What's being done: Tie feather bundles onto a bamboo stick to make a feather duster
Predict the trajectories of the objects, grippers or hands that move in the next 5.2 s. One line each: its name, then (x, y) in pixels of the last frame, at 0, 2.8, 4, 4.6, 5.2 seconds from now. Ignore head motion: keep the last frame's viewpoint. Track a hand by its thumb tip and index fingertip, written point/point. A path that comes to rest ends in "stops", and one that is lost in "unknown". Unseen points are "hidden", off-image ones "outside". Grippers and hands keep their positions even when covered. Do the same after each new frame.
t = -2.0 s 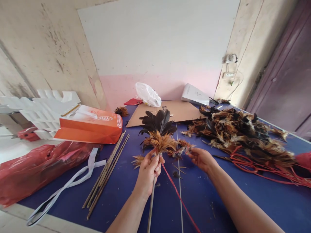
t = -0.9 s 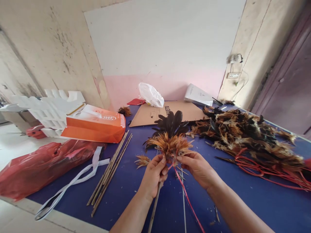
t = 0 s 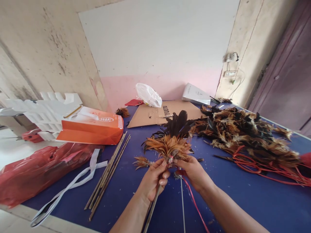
feather duster on bamboo stick: (169, 149) (167, 156) (169, 169) (168, 166) (162, 157)
red binding string: (193, 199) (259, 217) outside outside outside
left hand: (168, 163)/(167, 161) (166, 175)/(168, 175) (168, 190)/(167, 196) (171, 182)/(171, 196) (164, 176)/(163, 183)
right hand: (173, 159)/(171, 159) (261, 196)/(249, 176) (195, 186)/(193, 197) (185, 189)/(183, 195) (185, 178)/(181, 181)

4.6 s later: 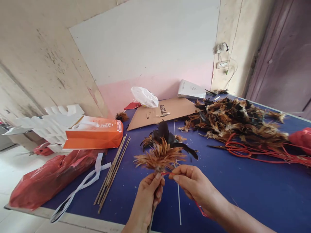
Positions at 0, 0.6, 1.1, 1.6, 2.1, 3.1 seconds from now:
feather duster on bamboo stick: (160, 159) (155, 152) (142, 155) (135, 156) (142, 152) (153, 154)
red binding string: (199, 207) (188, 192) (197, 174) (186, 199) stops
brown feather bundle: hidden hidden (174, 141) (169, 145) (181, 136) (158, 153)
left hand: (163, 172)/(163, 184) (156, 167)/(157, 174) (140, 173)/(141, 173) (135, 173)/(137, 168) (141, 168)/(147, 167) (151, 169)/(155, 179)
right hand: (173, 176)/(172, 181) (172, 166)/(170, 170) (182, 163)/(184, 168) (169, 145)/(172, 147) (177, 142)/(177, 144) (156, 164)/(157, 164)

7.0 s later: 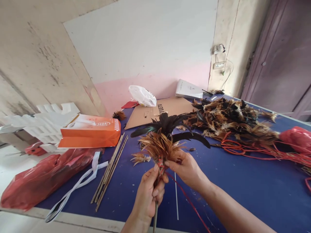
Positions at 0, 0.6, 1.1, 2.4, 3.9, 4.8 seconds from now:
feather duster on bamboo stick: (160, 149) (162, 149) (157, 148) (161, 150) (145, 152) (147, 151)
red binding string: (190, 201) (190, 201) (191, 203) (195, 203) (172, 192) (172, 192)
brown feather bundle: hidden hidden hidden (179, 138) (174, 143) (151, 153)
left hand: (159, 164)/(166, 180) (161, 166)/(161, 176) (161, 167)/(163, 173) (158, 166)/(158, 175) (143, 170)/(142, 169) (147, 166)/(148, 169)
right hand: (168, 161)/(168, 165) (166, 161)/(164, 162) (166, 166)/(166, 176) (167, 170)/(165, 178) (176, 140)/(180, 142) (147, 165)/(146, 164)

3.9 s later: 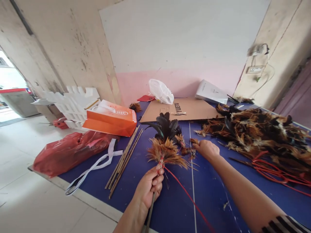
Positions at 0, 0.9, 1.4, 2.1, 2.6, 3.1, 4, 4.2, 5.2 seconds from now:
feather duster on bamboo stick: (164, 151) (168, 151) (168, 151) (166, 151) (165, 151) (168, 150) (168, 150) (169, 148) (184, 149)
red binding string: (189, 195) (189, 195) (189, 195) (189, 195) (192, 204) (197, 207) (193, 210) (198, 210) (212, 221)
brown feather bundle: (190, 148) (175, 154) (171, 154) (171, 154) hidden hidden hidden hidden hidden
left hand: (161, 170)/(160, 168) (167, 167)/(166, 170) (168, 166)/(169, 171) (165, 164)/(165, 170) (163, 165)/(164, 170) (166, 164)/(166, 171) (167, 164)/(168, 167) (167, 162)/(168, 167) (168, 171)/(176, 161)
right hand: (195, 145)/(198, 148) (172, 168)/(168, 165) (169, 166)/(168, 168) (170, 172)/(171, 169) (179, 177)/(180, 181) (177, 171)/(176, 172) (168, 162)/(168, 167) (169, 167)/(172, 177) (177, 170)/(181, 182)

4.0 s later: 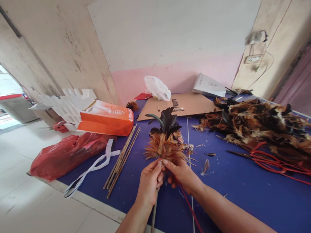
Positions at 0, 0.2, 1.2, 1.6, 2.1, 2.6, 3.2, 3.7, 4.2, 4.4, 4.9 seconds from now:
feather duster on bamboo stick: (164, 148) (165, 145) (180, 146) (180, 169) (176, 155) (167, 140) (185, 144) (186, 144) (184, 139) (184, 138) (195, 140)
red binding string: (190, 206) (194, 206) (208, 217) (236, 208) (246, 220) (198, 185) (223, 221) (227, 230) (225, 208) (220, 200) (216, 213)
left hand: (163, 162)/(164, 165) (162, 160)/(164, 164) (164, 168)/(172, 158) (157, 176)/(170, 166) (159, 168)/(163, 166) (161, 156)/(161, 166) (183, 161)/(181, 169) (185, 162)/(184, 168) (183, 157)/(183, 161) (183, 156)/(184, 158) (191, 162)/(193, 153)
right hand: (164, 160)/(165, 164) (165, 164)/(169, 174) (173, 167)/(176, 179) (183, 162)/(183, 170) (191, 172)/(193, 187) (226, 205)/(219, 208) (188, 164)/(184, 169) (191, 171)/(194, 184) (209, 179)/(192, 162) (212, 165)/(200, 152) (193, 158)/(191, 158)

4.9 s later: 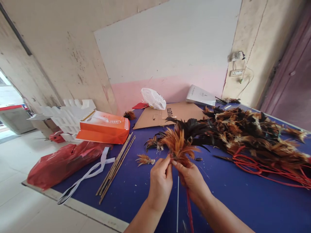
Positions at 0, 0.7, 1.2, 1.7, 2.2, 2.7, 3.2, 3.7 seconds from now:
feather duster on bamboo stick: (177, 145) (175, 148) (152, 136) (133, 138) (134, 138) (144, 139) (154, 141) (154, 141)
red binding string: (189, 206) (193, 210) (206, 195) (158, 184) stops
small golden feather bundle: (145, 160) (145, 160) (145, 160) (145, 160) (145, 159) (161, 144) (155, 143) (156, 144)
left hand: (173, 164)/(175, 156) (173, 167)/(176, 169) (152, 153)/(153, 152) (135, 154)/(133, 152) (135, 153)/(134, 152) (144, 152)/(146, 153) (154, 156)/(157, 158) (154, 156)/(158, 157)
right hand: (174, 160)/(175, 161) (174, 163)/(177, 170) (182, 175)/(177, 170) unknown

